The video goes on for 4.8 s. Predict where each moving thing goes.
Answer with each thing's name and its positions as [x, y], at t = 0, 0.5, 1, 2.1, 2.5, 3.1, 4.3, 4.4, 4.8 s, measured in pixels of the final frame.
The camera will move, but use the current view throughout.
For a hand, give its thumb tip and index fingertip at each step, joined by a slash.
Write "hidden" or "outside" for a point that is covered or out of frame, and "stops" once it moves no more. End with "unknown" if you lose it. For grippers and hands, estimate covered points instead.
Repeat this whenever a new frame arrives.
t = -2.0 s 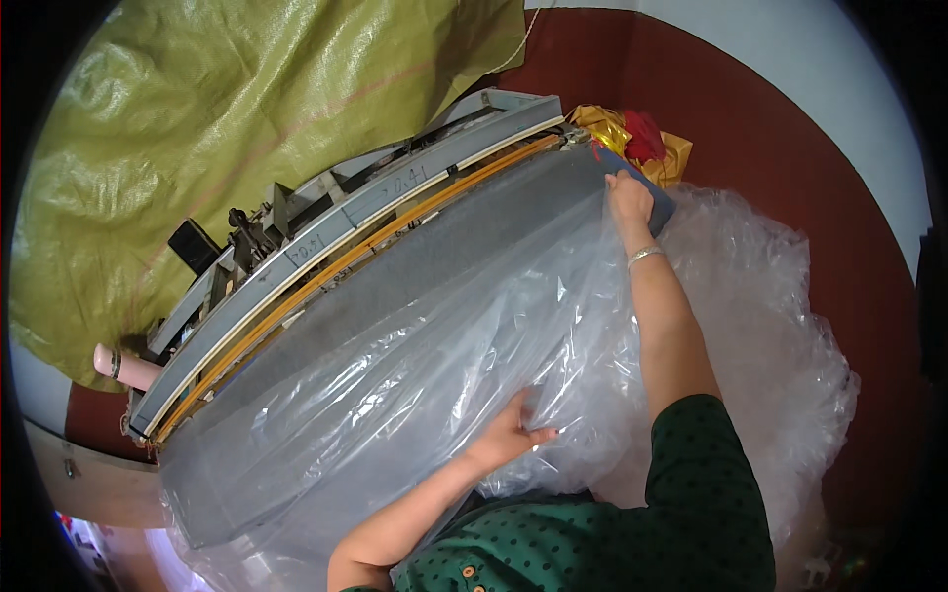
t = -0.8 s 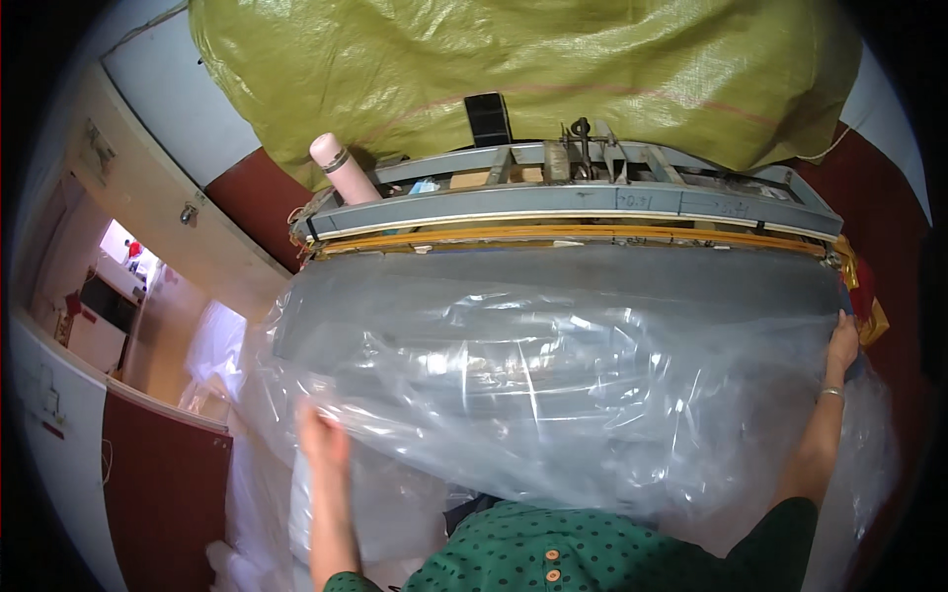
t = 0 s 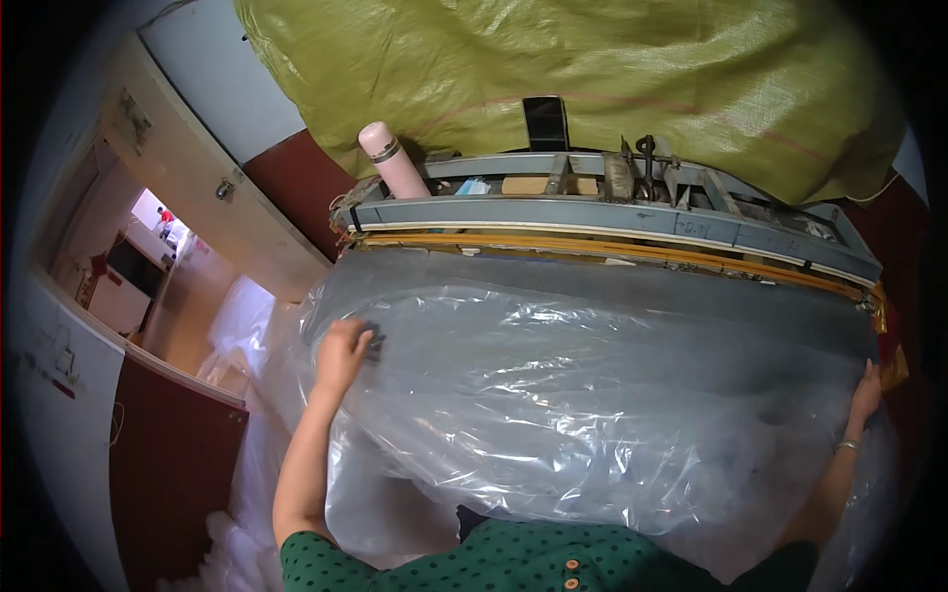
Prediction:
clear plastic sheeting: [570, 414] [578, 405] [630, 396] [634, 374] [585, 380] [548, 426] [658, 425] [670, 420] [663, 429]
left hand: [376, 340]/[366, 326] [438, 287]/[434, 286] [380, 253]/[384, 258] [380, 245]/[380, 244] [378, 279]/[377, 277] [354, 384]/[353, 386] [346, 286]/[328, 268] [357, 279]/[343, 259] [693, 496]/[698, 491]
right hand: [872, 358]/[872, 369] [891, 384]/[888, 379] [885, 339]/[881, 338] [855, 291]/[852, 295] [885, 320]/[891, 314] [507, 320]/[514, 319] [877, 384]/[877, 391] stops

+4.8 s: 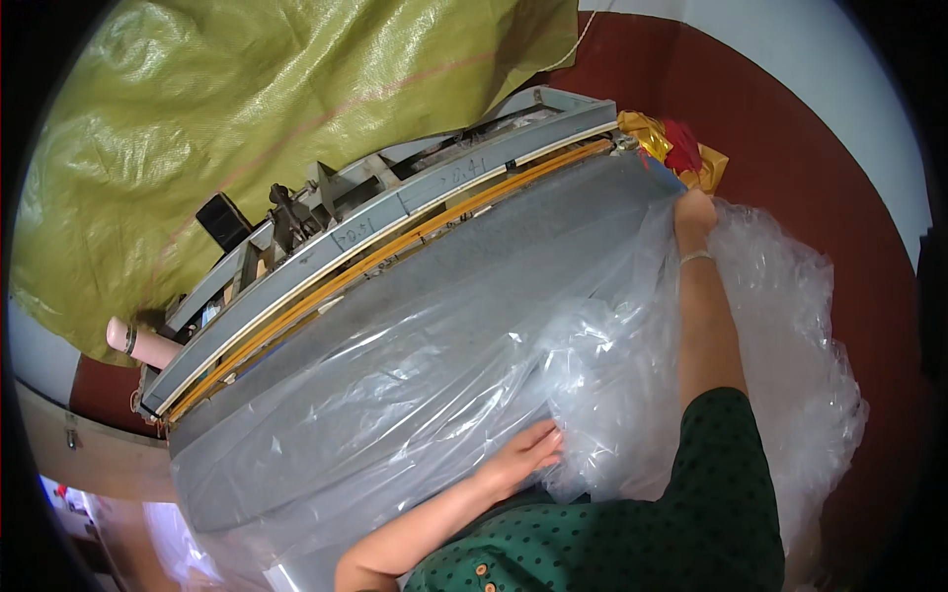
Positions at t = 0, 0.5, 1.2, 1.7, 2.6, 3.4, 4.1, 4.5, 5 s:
clear plastic sheeting: [489, 400] [492, 410] [474, 449] [360, 479] [452, 451] [434, 422] [439, 418] [433, 391] [426, 380]
left hand: [553, 440]/[561, 429] [387, 497]/[403, 492] [381, 511]/[387, 504] [95, 524]/[93, 529] [265, 476]/[262, 475] [242, 404]/[238, 408] [192, 403]/[197, 403] [190, 416]/[194, 420] [187, 406]/[188, 411]
right hand: [689, 196]/[692, 198] [682, 198]/[687, 198] [679, 194]/[683, 195] [677, 185]/[680, 184] [684, 187]/[686, 182] [684, 187]/[687, 187] [684, 159]/[680, 164] [604, 155]/[607, 158] [605, 149]/[611, 152]

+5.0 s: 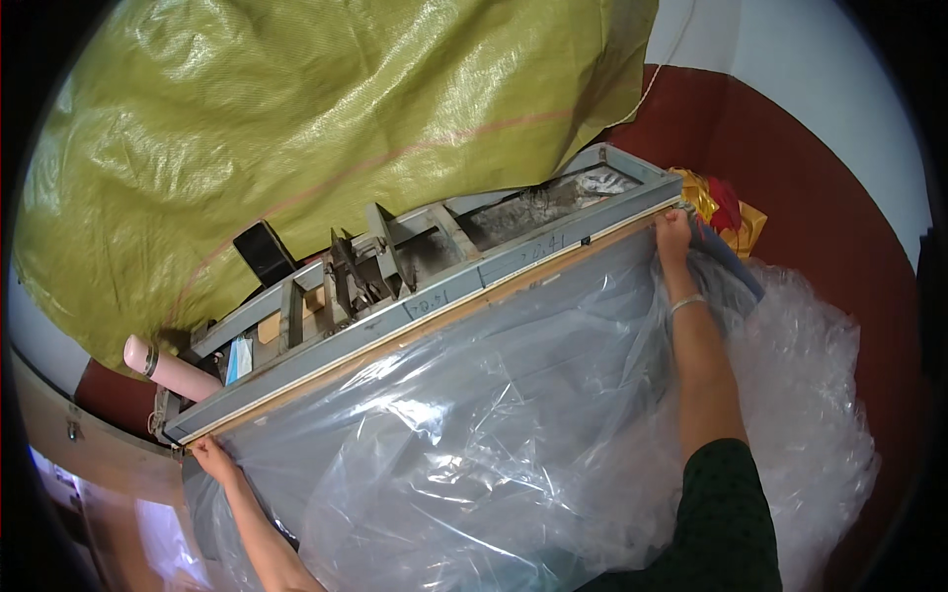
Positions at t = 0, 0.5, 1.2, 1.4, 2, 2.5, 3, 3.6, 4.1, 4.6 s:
clear plastic sheeting: [474, 444] [458, 469] [403, 559] [416, 551] [492, 540] [511, 502] [571, 457] [592, 452] [603, 458] [592, 479]
left hand: [204, 435]/[206, 439] [207, 447]/[207, 446] [220, 575]/[211, 572] [261, 590]/[259, 587] [265, 587]/[266, 579] [222, 502]/[201, 495] [446, 420]/[422, 364] [652, 420]/[643, 402] [648, 404]/[639, 390] [525, 553]/[531, 539]
right hand: [657, 213]/[662, 217] [649, 217]/[651, 216] [288, 475]/[273, 451] [306, 485]/[313, 474] [805, 290]/[811, 294] [733, 263]/[736, 264] [721, 263]/[728, 263] stops

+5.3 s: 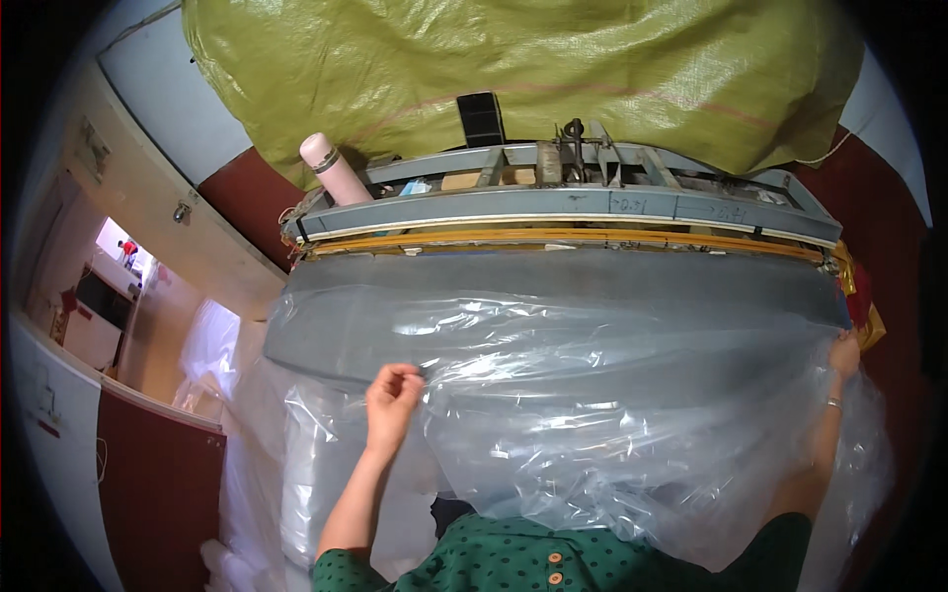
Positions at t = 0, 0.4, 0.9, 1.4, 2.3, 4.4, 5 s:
clear plastic sheeting: [585, 414] [581, 415] [587, 411] [611, 406] [605, 349] [508, 413] [528, 399]
left hand: [414, 380]/[410, 366] [465, 366]/[449, 319] [453, 312]/[445, 293] [395, 270]/[393, 271] [349, 241]/[350, 250] [427, 312]/[409, 310] [420, 457]/[424, 437]
right hand: [846, 332]/[852, 329] [846, 330]/[851, 326] [859, 334]/[859, 336] [876, 355]/[874, 356] [808, 255]/[809, 264] [439, 309]/[436, 318] [850, 320]/[840, 315]

